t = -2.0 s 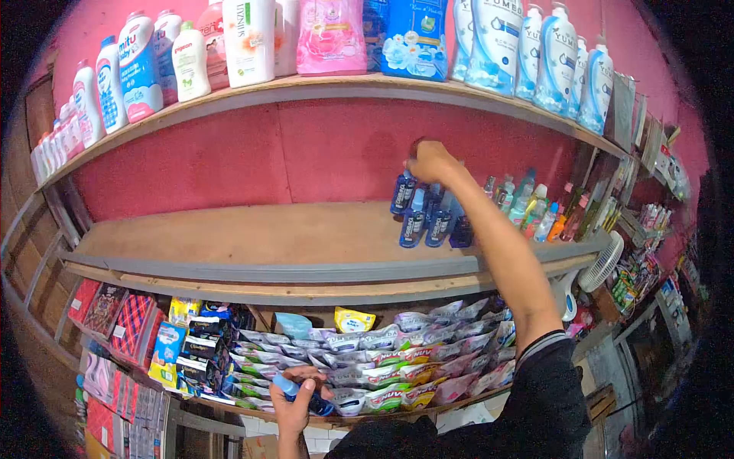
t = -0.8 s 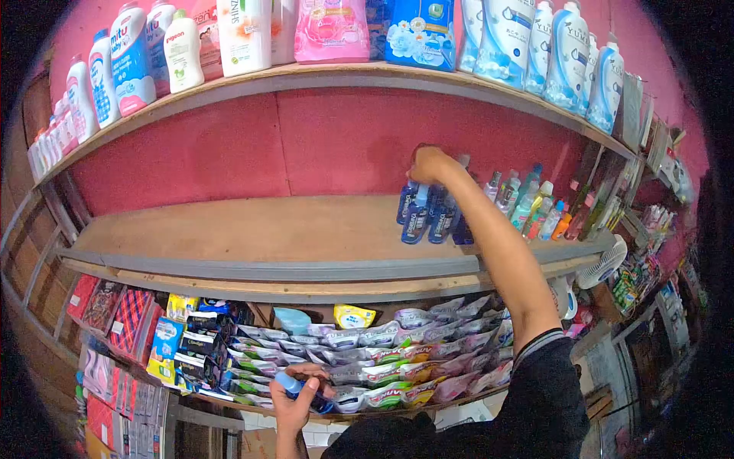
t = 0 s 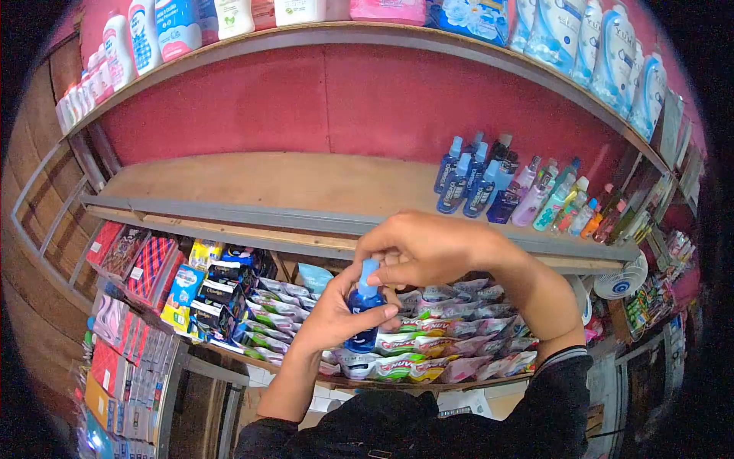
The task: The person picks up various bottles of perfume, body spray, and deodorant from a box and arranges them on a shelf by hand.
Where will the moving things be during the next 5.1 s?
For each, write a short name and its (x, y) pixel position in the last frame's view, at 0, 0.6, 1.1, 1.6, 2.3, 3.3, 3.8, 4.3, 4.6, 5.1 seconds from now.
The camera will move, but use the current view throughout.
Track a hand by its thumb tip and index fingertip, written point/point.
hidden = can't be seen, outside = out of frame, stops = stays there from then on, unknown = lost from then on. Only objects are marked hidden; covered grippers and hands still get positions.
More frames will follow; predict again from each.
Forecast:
blue spray bottle: (364, 308) (377, 228) (443, 122) (441, 153) (442, 155) (437, 153) hidden hidden hidden hidden
left hand: (392, 312)/(388, 280) (364, 308)/(357, 281) (345, 339)/(342, 322) (347, 346)/(344, 329) (341, 351)/(338, 332) (335, 379)/(330, 362) outside/(366, 453) outside outside outside
right hand: (375, 279)/(366, 265) (411, 180)/(403, 178) (461, 106)/(462, 99) (453, 129)/(451, 121) (449, 136)/(454, 137) (342, 377)/(336, 363) (403, 442)/(394, 430) outside outside outside

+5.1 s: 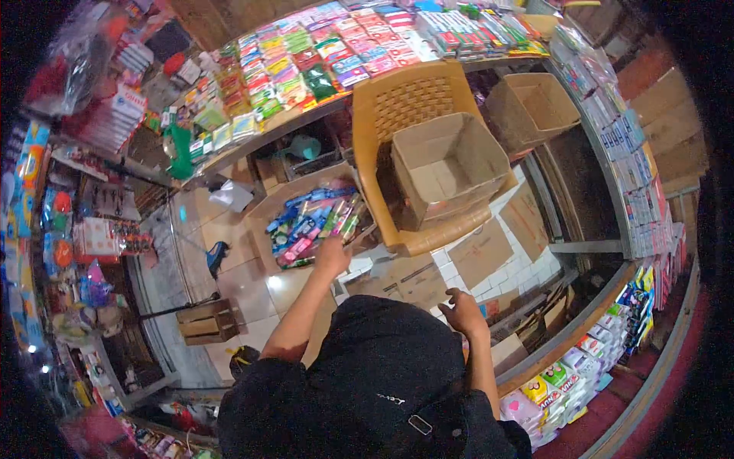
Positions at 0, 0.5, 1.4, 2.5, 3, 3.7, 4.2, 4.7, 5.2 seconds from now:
pink spray bottle: hidden hidden (366, 255) (375, 268) (384, 278) (394, 280) (456, 289) (557, 328) (587, 331)
blue spray bottle: hidden hidden hidden (373, 254) (382, 265) (392, 268) (462, 275) (533, 296) (584, 309)
blue spray bottle: hidden hidden hidden hidden hidden (323, 225) (422, 263) (521, 287) (583, 297)
left hand: (349, 250)/(343, 243) (298, 255)/(289, 246) (354, 268)/(352, 255) (355, 263)/(362, 260) (317, 229)/(313, 222) (329, 230)/(331, 224) (436, 272)/(432, 270) (530, 301)/(529, 296) (586, 310)/(581, 313)
right hand: (442, 306)/(451, 292) (428, 329)/(436, 315) (363, 256)/(366, 250) (378, 269)/(376, 260) (387, 279)/(385, 274) (395, 283)/(393, 276) (452, 291)/(453, 284) (558, 326)/(555, 321) (590, 326)/(587, 326)

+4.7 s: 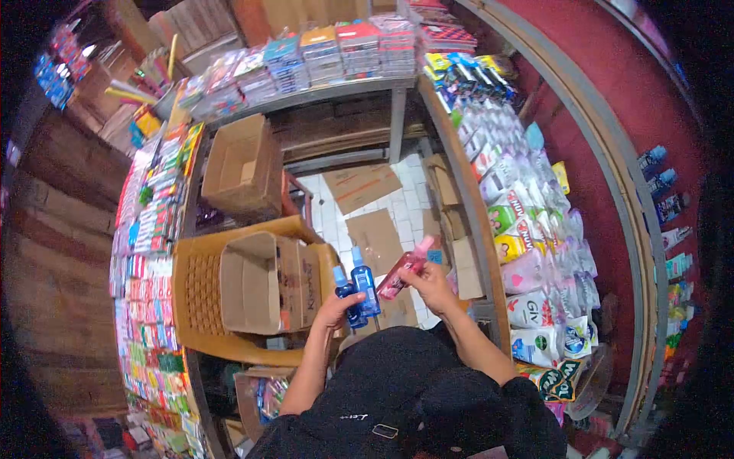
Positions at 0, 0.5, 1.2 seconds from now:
pink spray bottle: (405, 270) (442, 201) (496, 119)
blue spray bottle: (365, 286) (408, 211) (453, 128)
blue spray bottle: (349, 301) (391, 212) (438, 122)
left hand: (364, 296)/(367, 286) (405, 214)/(416, 209) (445, 127)/(462, 129)
right hand: (400, 273)/(398, 267) (434, 199)/(437, 199) (513, 123)/(514, 122)

